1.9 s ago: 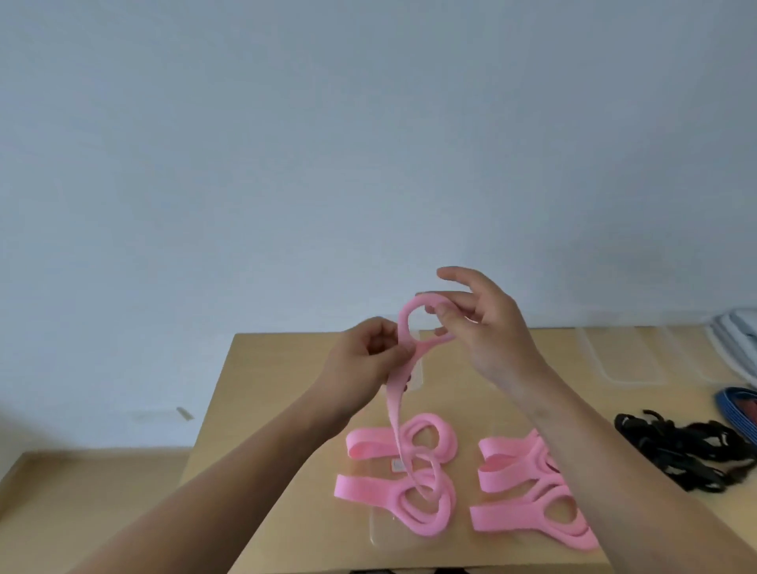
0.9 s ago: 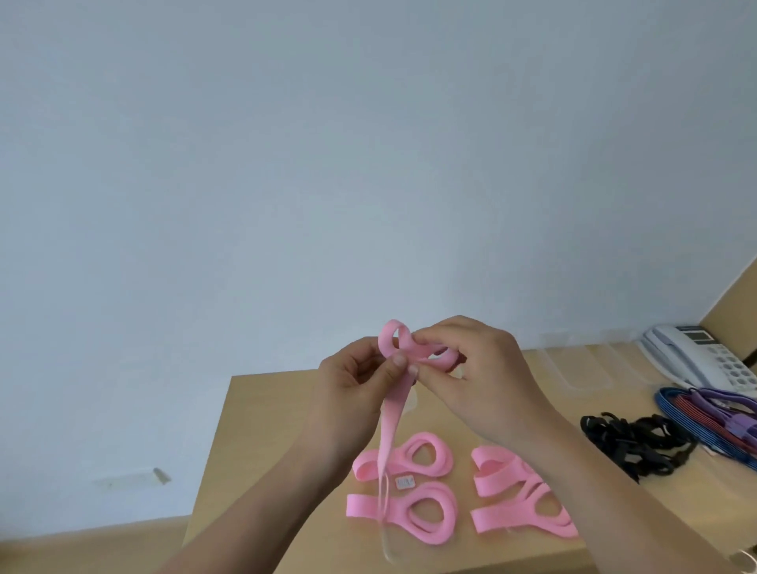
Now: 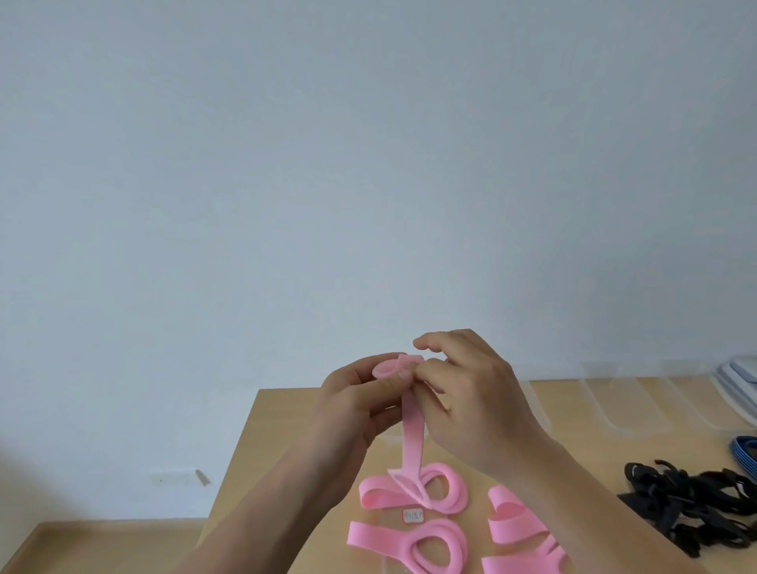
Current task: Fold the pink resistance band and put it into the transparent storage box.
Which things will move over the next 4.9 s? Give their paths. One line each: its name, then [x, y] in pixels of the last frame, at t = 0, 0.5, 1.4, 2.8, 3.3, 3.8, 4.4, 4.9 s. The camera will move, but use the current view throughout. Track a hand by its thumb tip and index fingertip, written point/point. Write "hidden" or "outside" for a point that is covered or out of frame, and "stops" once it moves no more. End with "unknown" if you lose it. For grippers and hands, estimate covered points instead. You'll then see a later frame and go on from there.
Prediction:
pink resistance band: [412, 414] [390, 424] [388, 427] [386, 411] [386, 407] [393, 412] [384, 410] [380, 415]
left hand: [406, 375]/[424, 368] [392, 378]/[409, 373] [400, 376]/[419, 386] [403, 371]/[413, 382] [396, 367]/[411, 370] [401, 389]/[414, 403] [390, 369]/[407, 390] [384, 385]/[406, 386]
right hand: [422, 375]/[410, 373] [404, 374]/[396, 365] [419, 357]/[411, 355] [406, 368]/[398, 361] [402, 357]/[397, 341] [418, 363]/[408, 360] [405, 380]/[399, 371] [396, 385]/[388, 376]

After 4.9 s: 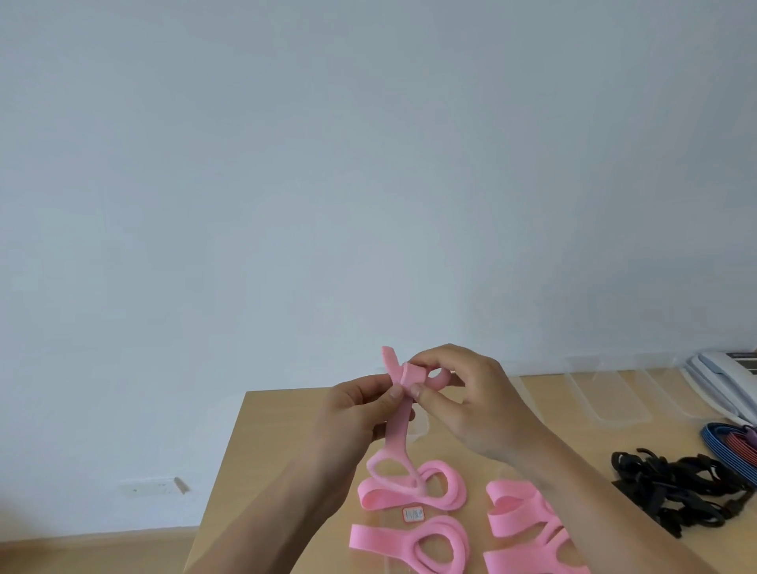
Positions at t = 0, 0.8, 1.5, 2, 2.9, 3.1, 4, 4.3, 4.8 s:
pink resistance band: [399, 417] [399, 425] [406, 410] [404, 414] [380, 402] [366, 414] [389, 390] [388, 389] [396, 391]
left hand: [402, 386]/[422, 386] [405, 394]/[415, 403] [408, 409]/[421, 416] [404, 408]/[415, 411] [379, 388]/[397, 395] [361, 419]/[379, 405] [376, 417]/[368, 415] [376, 420]/[377, 420] [371, 428]/[369, 423]
right hand: [413, 386]/[406, 376] [408, 403]/[403, 383] [414, 395]/[413, 377] [417, 394]/[407, 385] [390, 407]/[369, 389] [364, 431]/[353, 404] [398, 401]/[388, 391] [399, 401]/[389, 393] [420, 406]/[421, 396]

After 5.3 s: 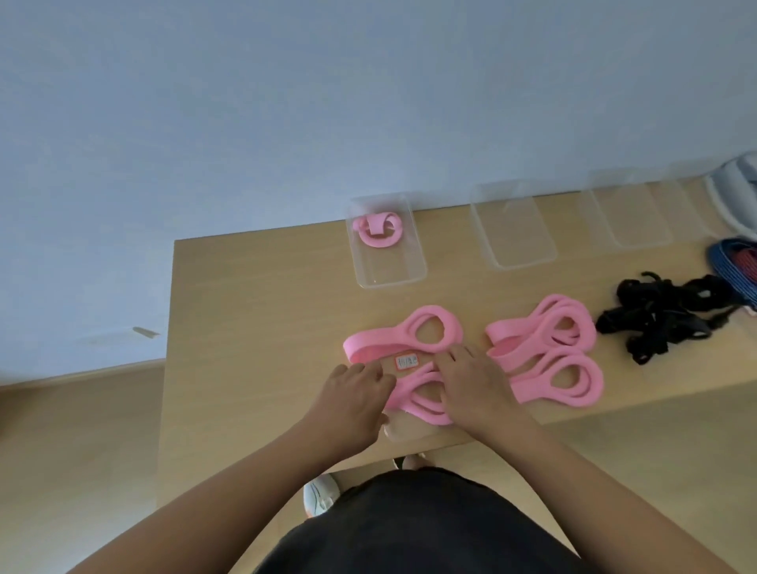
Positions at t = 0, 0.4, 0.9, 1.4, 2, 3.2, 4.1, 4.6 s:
pink resistance band: [402, 393] [418, 331] [199, 157] hidden hidden outside [498, 74] [475, 92]
left hand: [389, 409]/[387, 382] [424, 353]/[423, 342] outside unknown
right hand: [440, 372]/[435, 361] [465, 276]/[454, 245] unknown

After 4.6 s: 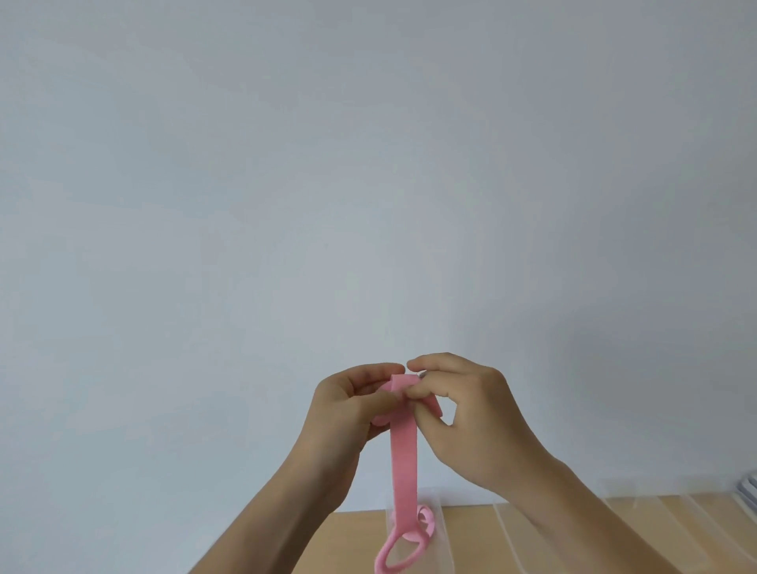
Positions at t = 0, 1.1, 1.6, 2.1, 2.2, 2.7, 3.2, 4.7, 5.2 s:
pink resistance band: [405, 456] [404, 468] [408, 471] [406, 487] [404, 489] [398, 499] [400, 518] [408, 518] [391, 513]
left hand: [402, 400]/[408, 382] [414, 426]/[425, 433] [418, 419]/[434, 419] [406, 418]/[425, 423] [404, 427]/[425, 427] [405, 448]/[422, 456] [408, 451]/[423, 464] [405, 485]/[419, 485] [397, 463]/[411, 477]
right hand: [420, 395]/[393, 392] [428, 391]/[417, 388] [432, 403]/[421, 394] [429, 426]/[418, 419] [424, 428]/[418, 425] [424, 443]/[415, 431] [417, 462]/[418, 462] [424, 461]/[419, 449] [408, 475]/[410, 476]

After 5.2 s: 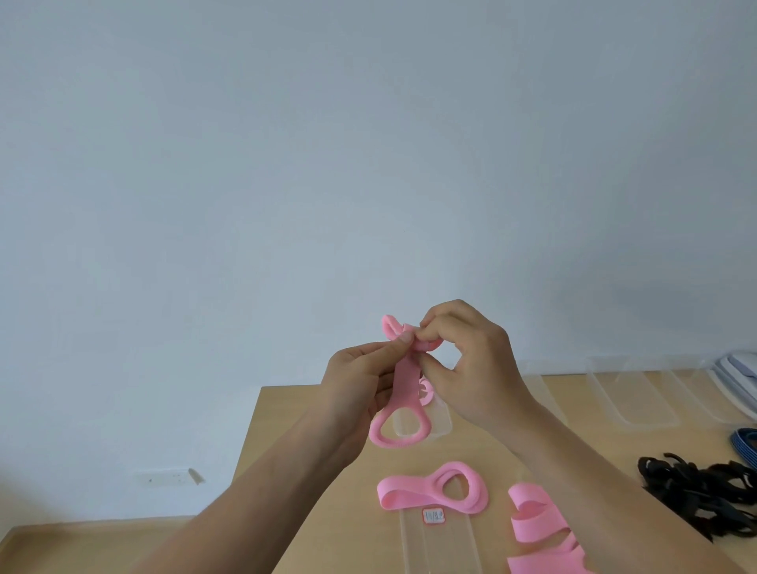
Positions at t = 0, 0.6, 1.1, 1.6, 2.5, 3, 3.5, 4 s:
pink resistance band: [406, 379] [402, 395] [407, 400] [401, 410] [373, 446] [368, 461] [404, 440] [419, 407]
left hand: [414, 333]/[426, 347] [412, 368]/[420, 360] [386, 340]/[427, 373] [395, 387]/[423, 398] [377, 442]/[396, 432] [366, 477]/[392, 459] [403, 456]/[424, 433] [399, 403]/[394, 401]
right hand: [423, 346]/[426, 346] [422, 360]/[413, 351] [419, 376]/[412, 362] [416, 399]/[406, 391] [379, 441]/[356, 416] [386, 458]/[360, 448] [409, 463]/[408, 443] [433, 421]/[429, 400]

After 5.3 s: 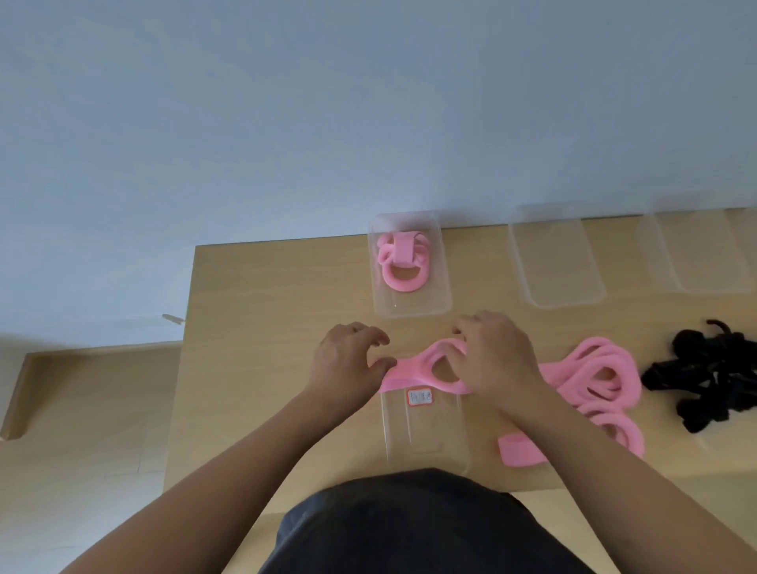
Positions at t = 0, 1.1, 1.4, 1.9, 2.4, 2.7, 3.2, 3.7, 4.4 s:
pink resistance band: [416, 370] [451, 388] [387, 523] [314, 542] [395, 480] [454, 391] [465, 435] [436, 351] [455, 355]
left hand: [390, 356]/[384, 338] [465, 289]/[460, 312] [428, 373]/[494, 334] [352, 432]/[436, 432] [410, 342]/[450, 309] [453, 301]/[469, 278] [456, 302]/[481, 280] [449, 304]/[439, 237] [480, 309]/[491, 304]

